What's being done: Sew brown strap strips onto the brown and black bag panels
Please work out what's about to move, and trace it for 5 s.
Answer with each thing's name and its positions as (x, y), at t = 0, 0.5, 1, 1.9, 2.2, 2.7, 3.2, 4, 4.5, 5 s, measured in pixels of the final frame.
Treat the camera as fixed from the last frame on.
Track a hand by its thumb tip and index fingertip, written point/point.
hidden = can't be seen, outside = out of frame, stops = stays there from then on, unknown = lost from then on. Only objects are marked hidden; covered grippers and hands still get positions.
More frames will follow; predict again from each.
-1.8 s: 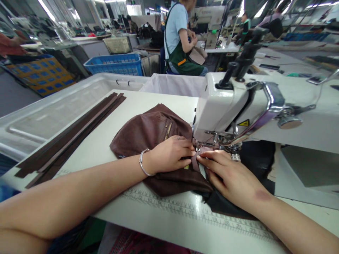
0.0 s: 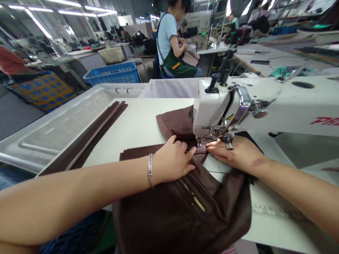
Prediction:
brown and black leather bag panel with zipper: (185, 187) (190, 186) (178, 172) (173, 163) (173, 164) (174, 162) (174, 162) (176, 166) (174, 158) (185, 183)
left hand: (196, 167)/(196, 149) (199, 165)/(200, 151) (190, 148)/(194, 143) (197, 148)/(194, 148) (196, 153)/(198, 152) (197, 155)/(198, 153) (197, 156)/(198, 154) (189, 154)/(195, 148) (189, 135)/(195, 137) (191, 158)/(194, 146)
right hand: (213, 151)/(211, 152) (214, 153)/(209, 151) (207, 164)/(199, 155) (211, 158)/(202, 154) (213, 158)/(202, 156) (213, 158)/(202, 154) (212, 158)/(201, 153) (210, 166)/(201, 153) (199, 157)/(196, 157) (213, 153)/(207, 152)

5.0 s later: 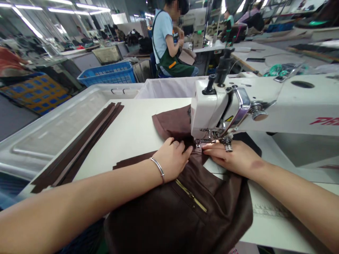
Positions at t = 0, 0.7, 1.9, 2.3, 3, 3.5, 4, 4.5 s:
brown and black leather bag panel with zipper: (184, 187) (189, 186) (189, 183) (189, 183) (182, 185) (221, 181) (220, 181) (239, 192)
left hand: (189, 160)/(192, 148) (193, 162)/(199, 153) (193, 157)/(198, 150) (194, 156)/(198, 150) (182, 147)/(186, 142) (194, 183)/(196, 181) (202, 172)/(204, 166) (202, 172)/(213, 163)
right hand: (212, 155)/(206, 154) (213, 153)/(204, 153) (213, 148)/(206, 150) (214, 146)/(207, 149) (215, 193)/(204, 180) (241, 171)/(237, 166) (276, 179)/(283, 173) (319, 223)/(295, 187)

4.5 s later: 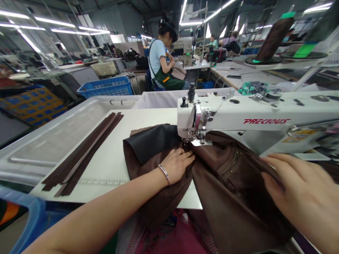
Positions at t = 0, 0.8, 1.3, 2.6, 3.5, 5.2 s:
brown and black leather bag panel with zipper: (212, 173) (209, 162) (209, 161) (203, 154) (209, 164) (202, 172)
left hand: (188, 164)/(197, 157) (183, 152)/(184, 153) (185, 160)/(188, 158) (180, 169)/(185, 156) (190, 224)/(184, 212) (184, 174)/(185, 178)
right hand: (253, 181)/(238, 161) (196, 181)/(190, 167) (194, 181)/(189, 166) (192, 171)/(187, 158) (191, 185)/(181, 169) (214, 227)/(191, 208)

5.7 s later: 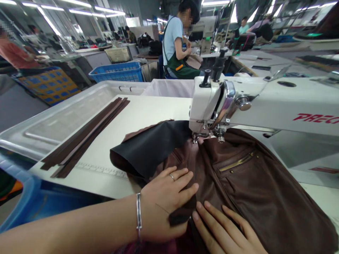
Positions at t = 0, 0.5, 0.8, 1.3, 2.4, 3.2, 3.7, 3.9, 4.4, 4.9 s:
brown and black leather bag panel with zipper: (215, 176) (212, 166) (211, 158) (210, 155) (209, 158) (209, 155) (206, 148) (204, 144) (184, 125) (180, 115)
left hand: (188, 225)/(201, 189) (189, 206)/(200, 175) (190, 191)/(199, 166) (188, 183)/(197, 160) (194, 211)/(191, 208) (194, 181)/(199, 164) (186, 177)/(194, 175) (186, 170)/(194, 168) (187, 157)/(193, 155) (188, 145)/(194, 145)

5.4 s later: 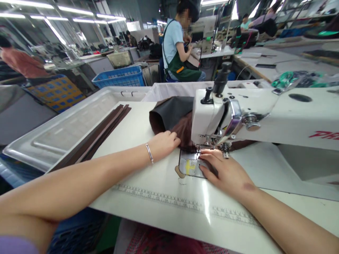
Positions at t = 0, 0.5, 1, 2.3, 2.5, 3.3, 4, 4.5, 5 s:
brown and black leather bag panel with zipper: (181, 127) (150, 171) (149, 149) (146, 164) (148, 158) (148, 155) (150, 153) (149, 151) (150, 155)
left hand: (175, 146)/(176, 145) (181, 169)/(193, 156) (182, 178)/(194, 158) (191, 158)/(195, 158) (189, 159)/(196, 157) (191, 158)/(196, 156) (192, 156)/(197, 157) stops
right hand: (204, 168)/(200, 158) (196, 184)/(194, 186) outside (204, 169)/(196, 162) (206, 168)/(198, 160) (207, 166)/(200, 156) stops

